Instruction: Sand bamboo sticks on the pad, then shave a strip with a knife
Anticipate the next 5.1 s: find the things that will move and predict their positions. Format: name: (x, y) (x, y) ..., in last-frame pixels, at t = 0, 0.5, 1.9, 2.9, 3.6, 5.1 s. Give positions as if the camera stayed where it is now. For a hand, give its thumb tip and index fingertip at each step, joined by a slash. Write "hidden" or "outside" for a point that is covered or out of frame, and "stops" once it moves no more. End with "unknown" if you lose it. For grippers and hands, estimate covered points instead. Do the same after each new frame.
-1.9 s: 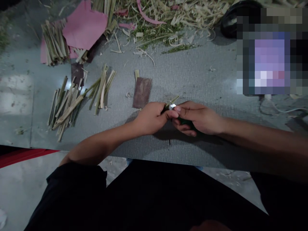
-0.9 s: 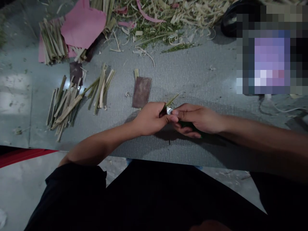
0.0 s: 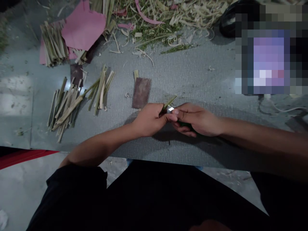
left hand: (185, 115)/(160, 119) (186, 121)/(161, 119) (185, 122)/(162, 119) (186, 126)/(160, 119) (187, 123)/(161, 119) (187, 129)/(161, 119)
right hand: (163, 112)/(177, 124) (163, 117)/(179, 128) (163, 119)/(178, 129) (162, 119)/(178, 129) (160, 116)/(175, 126) (162, 121)/(176, 129)

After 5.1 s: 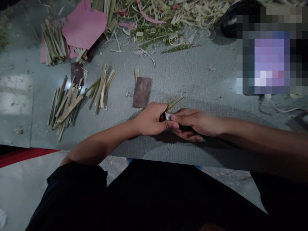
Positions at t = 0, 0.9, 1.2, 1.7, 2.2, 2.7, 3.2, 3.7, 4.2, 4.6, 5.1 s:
left hand: (188, 129)/(162, 119) (188, 130)/(161, 119) (188, 123)/(161, 118) (188, 122)/(162, 120) (189, 128)/(163, 121) (189, 129)/(164, 121) (189, 125)/(164, 120) (187, 116)/(164, 119) (191, 129)/(163, 122) (192, 127)/(164, 124) (187, 114)/(163, 121)
right hand: (163, 121)/(177, 129) (163, 120)/(176, 128) (162, 117)/(178, 127) (163, 115)/(176, 126) (163, 119)/(176, 128) (163, 120)/(177, 128) (162, 117)/(179, 128) (164, 110)/(178, 124) (164, 117)/(180, 129) (166, 119)/(180, 128) (169, 109)/(180, 122)

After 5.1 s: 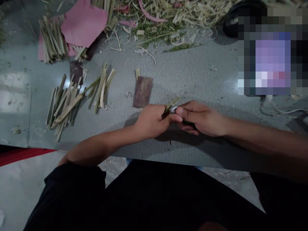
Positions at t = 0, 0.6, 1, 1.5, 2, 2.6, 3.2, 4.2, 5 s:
green utility knife: (186, 123) (198, 99) (189, 112) (188, 125) stops
left hand: (189, 115)/(163, 121) (184, 116)/(167, 118) (193, 116)/(166, 115) (195, 127)/(165, 121) (197, 132)/(167, 124) (193, 116)/(167, 121) (194, 119)/(167, 122) (192, 123)/(167, 121) (193, 123)/(165, 121)
right hand: (170, 109)/(181, 123) (176, 95)/(188, 101) (175, 97)/(183, 116) (166, 117)/(185, 128) (166, 119)/(180, 128) (167, 111)/(177, 123) (164, 113)/(178, 124) (163, 117)/(181, 127) (162, 116)/(182, 127)

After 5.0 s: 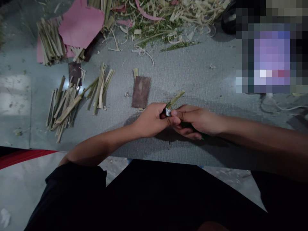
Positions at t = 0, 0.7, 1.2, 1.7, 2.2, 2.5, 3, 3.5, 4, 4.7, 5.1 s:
green utility knife: (185, 124) (184, 125) (183, 123) (183, 122) (184, 124) (183, 122) (186, 124) (184, 120) (185, 114) (186, 122) (190, 111)
left hand: (191, 123)/(163, 120) (188, 120)/(165, 120) (192, 118)/(166, 119) (188, 114)/(165, 119) (188, 117)/(166, 121) (188, 115)/(164, 119) (188, 118)/(165, 120) (187, 111)/(164, 119) (189, 107)/(161, 118) (192, 116)/(164, 120) (190, 110)/(167, 119)
right hand: (160, 116)/(181, 126) (161, 117)/(178, 126) (160, 111)/(177, 124) (161, 109)/(178, 121) (160, 116)/(177, 125) (160, 109)/(176, 122) (159, 114)/(177, 123) (162, 106)/(176, 121) (173, 92)/(181, 113) (163, 112)/(185, 125) (177, 88)/(186, 111)

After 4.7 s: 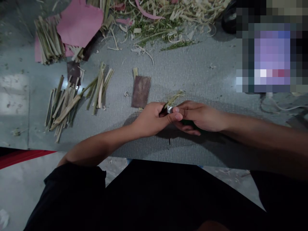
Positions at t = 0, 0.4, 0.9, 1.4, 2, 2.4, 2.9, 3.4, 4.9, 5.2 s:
green utility knife: (186, 122) (191, 112) (187, 117) (188, 123) (187, 123) (185, 121) (186, 123) (189, 124) (186, 119) (186, 121)
left hand: (193, 116)/(164, 120) (190, 110)/(167, 119) (195, 119)/(167, 117) (189, 115)/(168, 122) (186, 113)/(163, 119) (184, 110)/(165, 119) (185, 113)/(164, 120) (188, 117)/(163, 121) (185, 110)/(165, 119) (189, 113)/(164, 116)
right hand: (163, 112)/(185, 125) (177, 88)/(186, 111) (168, 105)/(184, 122) (163, 111)/(181, 128) (162, 111)/(179, 123) (162, 109)/(176, 121) (162, 113)/(178, 124) (164, 116)/(181, 126) (164, 104)/(181, 121) (162, 112)/(181, 123)

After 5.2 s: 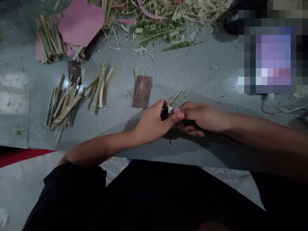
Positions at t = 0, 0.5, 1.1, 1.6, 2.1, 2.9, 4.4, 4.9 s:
green utility knife: (188, 122) (191, 121) (195, 106) (202, 88) (203, 87) (203, 91) (194, 120) (194, 123)
thin bamboo strip: (171, 101) (172, 101) (169, 99) (178, 99) (175, 91) (175, 92) (179, 97) (179, 99)
left hand: (190, 113)/(165, 116) (189, 114)/(164, 113) (179, 110)/(163, 111) (180, 111)/(175, 117) (176, 103)/(173, 109) (176, 101)/(172, 106) (190, 109)/(173, 122) (189, 113)/(169, 121)
right hand: (163, 112)/(182, 123) (165, 108)/(184, 120) (176, 87)/(189, 108) (183, 81)/(188, 91) (186, 77)/(188, 88) (186, 77)/(190, 93) (171, 110)/(182, 124) (168, 110)/(183, 124)

